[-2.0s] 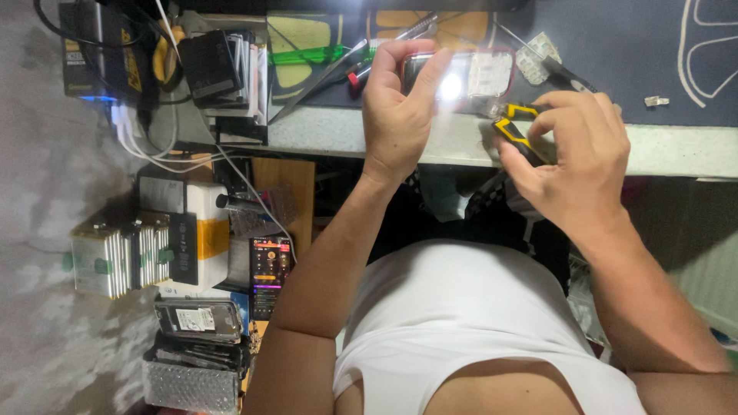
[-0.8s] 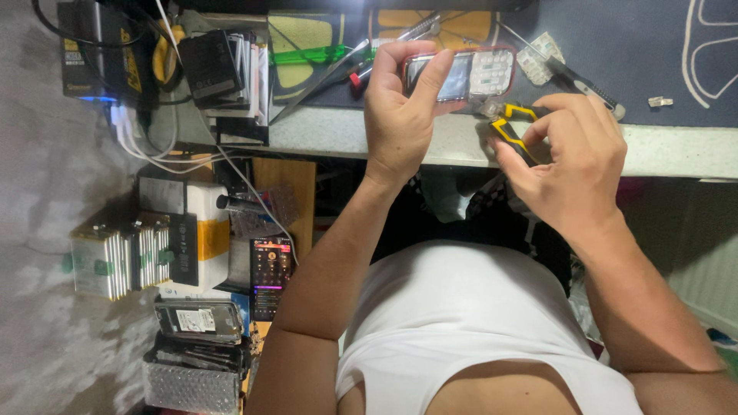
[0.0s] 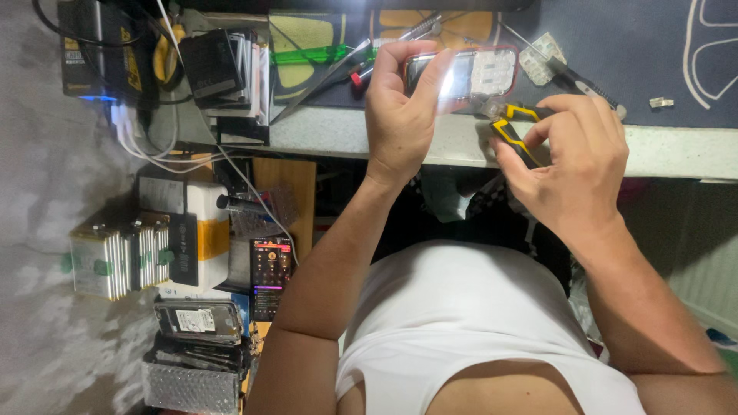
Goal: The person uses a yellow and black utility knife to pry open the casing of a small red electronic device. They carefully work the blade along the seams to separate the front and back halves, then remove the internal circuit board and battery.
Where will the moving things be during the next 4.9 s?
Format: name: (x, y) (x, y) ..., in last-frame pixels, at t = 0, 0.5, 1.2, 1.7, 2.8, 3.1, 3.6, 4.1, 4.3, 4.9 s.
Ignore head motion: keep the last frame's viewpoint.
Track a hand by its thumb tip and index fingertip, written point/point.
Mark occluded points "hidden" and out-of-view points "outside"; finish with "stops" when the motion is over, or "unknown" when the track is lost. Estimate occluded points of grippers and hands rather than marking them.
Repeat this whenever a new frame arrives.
small red mobile phone: (461, 75) (462, 77) (477, 95) (453, 67) stops
yellow and black cutting pliers: (517, 127) (516, 125) (541, 97) (517, 119) stops
left hand: (444, 62)/(438, 51) (446, 60)/(440, 47) (482, 75)/(482, 59) (431, 58)/(430, 47) stops
right hand: (502, 143)/(536, 139) (505, 146)/(540, 139) (564, 124)/(568, 87) (509, 141)/(542, 140) (502, 141)/(535, 138) (507, 139)/(540, 140) (503, 141)/(537, 142) (499, 145)/(532, 139) stops

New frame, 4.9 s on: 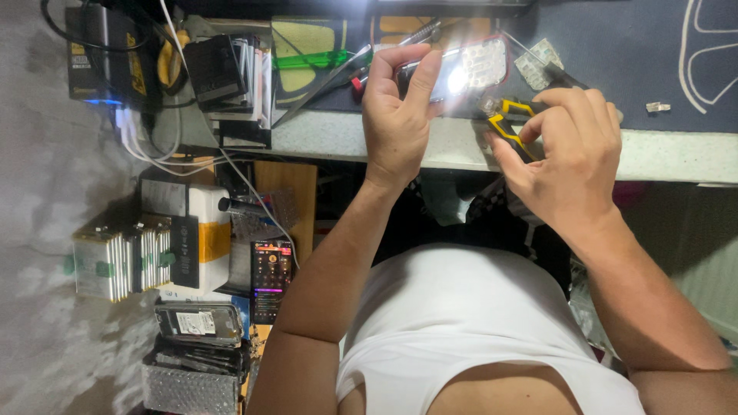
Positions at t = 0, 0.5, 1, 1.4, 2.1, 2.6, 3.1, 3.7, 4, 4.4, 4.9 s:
small red mobile phone: (454, 70) (452, 74) (467, 96) (458, 77) stops
yellow and black cutting pliers: (512, 120) (511, 122) (531, 110) (545, 97) (511, 124) stops
left hand: (432, 65)/(429, 54) (432, 65)/(431, 54) (472, 74)/(469, 52) (444, 58)/(439, 49) (434, 63)/(430, 54) stops
right hand: (497, 143)/(532, 139) (497, 142)/(533, 138) (541, 132)/(566, 105) (543, 126)/(578, 110) (499, 144)/(532, 145) (496, 144)/(530, 145) (494, 141)/(531, 148) (498, 145)/(533, 148) stops

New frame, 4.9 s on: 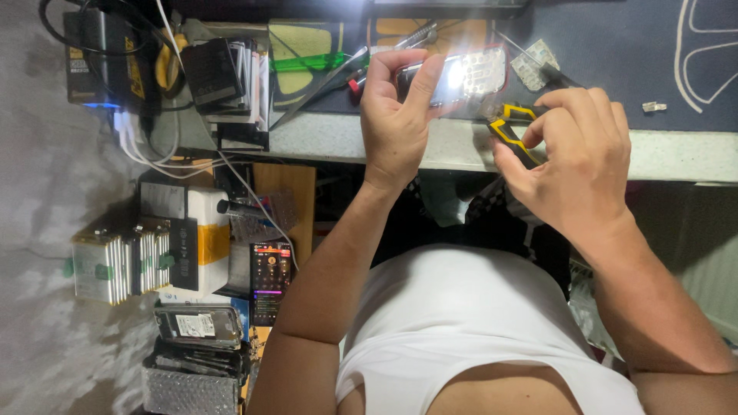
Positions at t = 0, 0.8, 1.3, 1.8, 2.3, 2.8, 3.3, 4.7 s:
small red mobile phone: (453, 77) (454, 79) (454, 78) (471, 97) (460, 82) (458, 72) (457, 75) (462, 93)
yellow and black cutting pliers: (513, 126) (510, 127) (512, 126) (534, 115) (572, 84) (622, 52) (615, 54) (615, 54)
left hand: (434, 67)/(428, 57) (434, 66)/(428, 56) (436, 66)/(430, 58) (467, 75)/(464, 64) (447, 65)/(440, 57) (458, 75)/(445, 51) (461, 84)/(448, 67) (474, 102)/(470, 67)
right hand: (502, 146)/(536, 147) (497, 148)/(533, 150) (499, 149)/(533, 146) (539, 136)/(559, 111) (581, 112)/(606, 92) (596, 92)/(627, 82) (503, 73)/(519, 71) (493, 67)/(504, 77)

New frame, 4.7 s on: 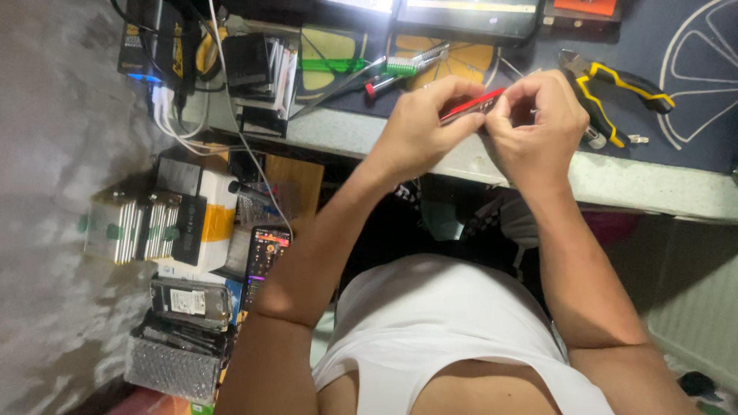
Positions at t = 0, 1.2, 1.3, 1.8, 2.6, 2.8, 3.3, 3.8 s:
small red mobile phone: (470, 107) (460, 124) (462, 123) (478, 129) stops
black precision screwdriver: hidden (549, 105) (552, 100) (574, 121) (564, 116) (566, 112) (558, 85) (549, 86)
left hand: (481, 116)/(479, 85) (463, 87)/(476, 76) (466, 88)/(484, 74) (482, 96)/(495, 77) (483, 99)/(498, 80) (483, 98)/(498, 81) (483, 101)/(497, 87) (482, 103)/(495, 93)
right hand: (500, 86)/(509, 95) (553, 129)/(556, 111) (557, 121)/(559, 109) (578, 143)/(613, 132) (566, 128)/(596, 127) (576, 130)/(603, 120) (548, 97)/(569, 77) (550, 94)/(594, 75)

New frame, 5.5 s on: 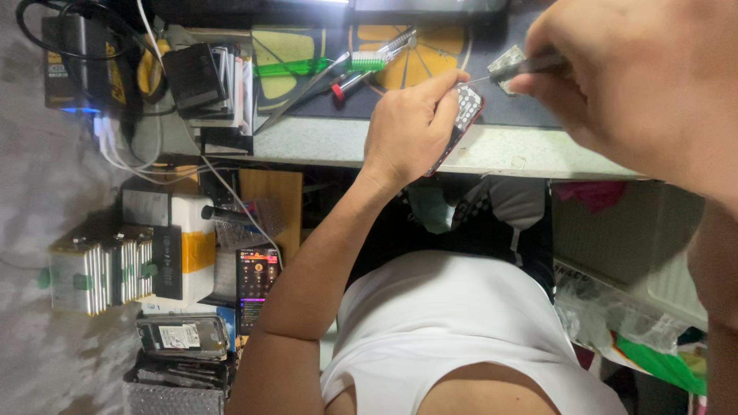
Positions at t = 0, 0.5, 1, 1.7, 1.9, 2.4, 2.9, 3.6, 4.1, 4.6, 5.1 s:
yellow and black cutting pliers: (581, 54) (581, 54) (581, 54) (593, 63) (589, 79) (489, 120) (492, 119) (494, 112) stops
black precision screwdriver: (521, 68) (585, 52) (532, 92) (516, 108) stops
left hand: (451, 91)/(464, 79) (441, 78)/(454, 61) (441, 81)/(452, 65) (466, 106)/(467, 72) (464, 100)/(465, 72) (451, 97)/(452, 70) (454, 98)/(457, 70) (460, 108)/(460, 73) stops
right hand: (519, 85)/(550, 48) (578, 73)/(586, 50) (518, 120)/(537, 104) (579, 101)/(595, 90) (568, 114)/(586, 103) (483, 140)/(508, 137) (480, 140)/(511, 136) (486, 134)/(513, 129) (489, 132)/(513, 129) (487, 130)/(513, 127) (486, 124)/(522, 93)

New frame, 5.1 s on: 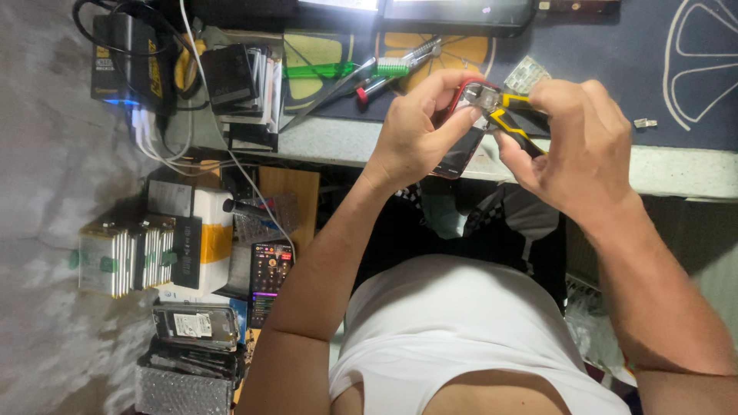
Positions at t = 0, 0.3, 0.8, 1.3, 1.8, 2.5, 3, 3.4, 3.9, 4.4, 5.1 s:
small red mobile phone: (465, 128) (470, 124) (483, 103) (451, 89) (437, 103) (485, 86) (443, 77) (447, 67) (446, 85) (477, 96) (458, 70)
yellow and black cutting pliers: (515, 115) (521, 109) (545, 92) (550, 110) (486, 171) (535, 90) (536, 111) (504, 144) (489, 152) (532, 97) (499, 145)
left hand: (475, 114)/(480, 83) (484, 118)/(482, 72) (490, 148)/(481, 70) (436, 114)/(425, 46) (423, 46)/(473, 53) (485, 131)/(494, 109) (429, 65)/(436, 71) (457, 27)/(460, 30) (364, 44)/(464, 30) (490, 132)/(486, 91) (433, 49)/(438, 15)
right hand: (501, 129)/(538, 100) (509, 127)/(536, 89) (530, 111)/(563, 79) (537, 131)/(566, 96) (482, 191)/(500, 151) (510, 109)/(550, 82) (519, 129)/(559, 104) (494, 161)/(524, 125) (479, 169)/(503, 133) (510, 116)/(547, 92) (491, 164)/(517, 129)

